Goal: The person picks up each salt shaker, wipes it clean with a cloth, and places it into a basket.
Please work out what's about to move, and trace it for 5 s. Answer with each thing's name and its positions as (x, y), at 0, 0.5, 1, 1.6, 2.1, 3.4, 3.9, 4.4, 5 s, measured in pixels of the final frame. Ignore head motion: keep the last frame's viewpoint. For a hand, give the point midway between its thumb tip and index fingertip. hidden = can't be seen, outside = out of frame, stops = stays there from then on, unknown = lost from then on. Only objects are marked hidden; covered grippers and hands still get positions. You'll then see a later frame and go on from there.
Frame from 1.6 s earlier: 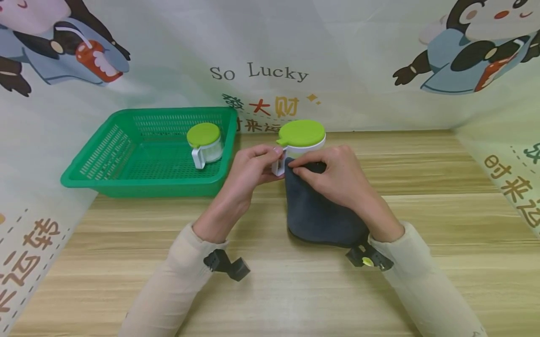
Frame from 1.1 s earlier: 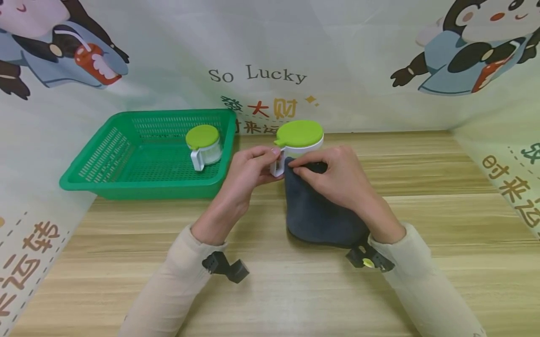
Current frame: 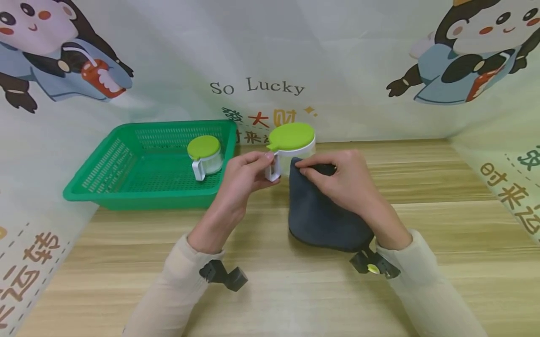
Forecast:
salt shaker with green lid: (293, 149) (292, 149) (292, 148) (292, 146) (290, 145) (281, 136) (276, 134) (287, 142) (295, 148)
dark gray cloth: (324, 209) (326, 208) (327, 209) (334, 196) (332, 195) (314, 185) (306, 183) (317, 181) (327, 181)
left hand: (270, 158) (270, 159) (269, 158) (269, 157) (267, 155) (258, 150) (256, 150) (261, 153) (266, 157)
right hand: (291, 168) (293, 166) (294, 167) (313, 148) (305, 152) (305, 147) (303, 144) (310, 143) (317, 142)

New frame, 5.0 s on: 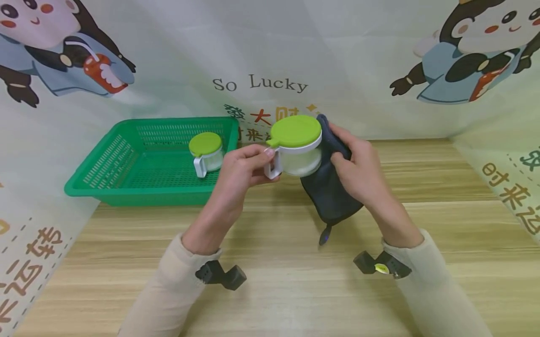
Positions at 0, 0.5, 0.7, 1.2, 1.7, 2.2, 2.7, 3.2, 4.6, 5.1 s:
salt shaker with green lid: (298, 146) (285, 138) (285, 139) (299, 155) (316, 184) stops
dark gray cloth: (330, 179) (319, 185) (322, 183) (342, 184) (355, 201) (360, 202) (361, 206) (362, 206) (357, 205) (355, 206)
left hand: (268, 155) (262, 150) (263, 153) (264, 163) (273, 173) stops
right hand: (320, 140) (309, 146) (313, 145) (326, 142) (319, 156) (326, 163) (326, 166) (326, 165) (322, 165) (319, 166)

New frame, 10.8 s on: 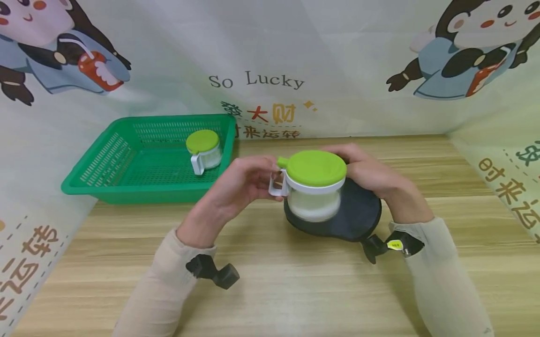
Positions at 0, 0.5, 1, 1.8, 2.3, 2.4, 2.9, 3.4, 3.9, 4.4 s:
salt shaker with green lid: (316, 184) (315, 185) (308, 178) (287, 150) (243, 120) (225, 106) (177, 105) (167, 141) (172, 151) (171, 153)
dark gray cloth: (348, 204) (347, 205) (347, 200) (344, 188) (342, 191) (343, 190) (348, 189) (348, 189) (354, 181) (383, 194)
left hand: (272, 171) (272, 172) (265, 166) (244, 149) (204, 124) (189, 111) (152, 106) (152, 132) (165, 156) (140, 143)
right hand: (308, 165) (308, 166) (316, 162) (324, 156) (323, 156) (325, 155) (329, 152) (328, 152) (341, 141) (380, 161)

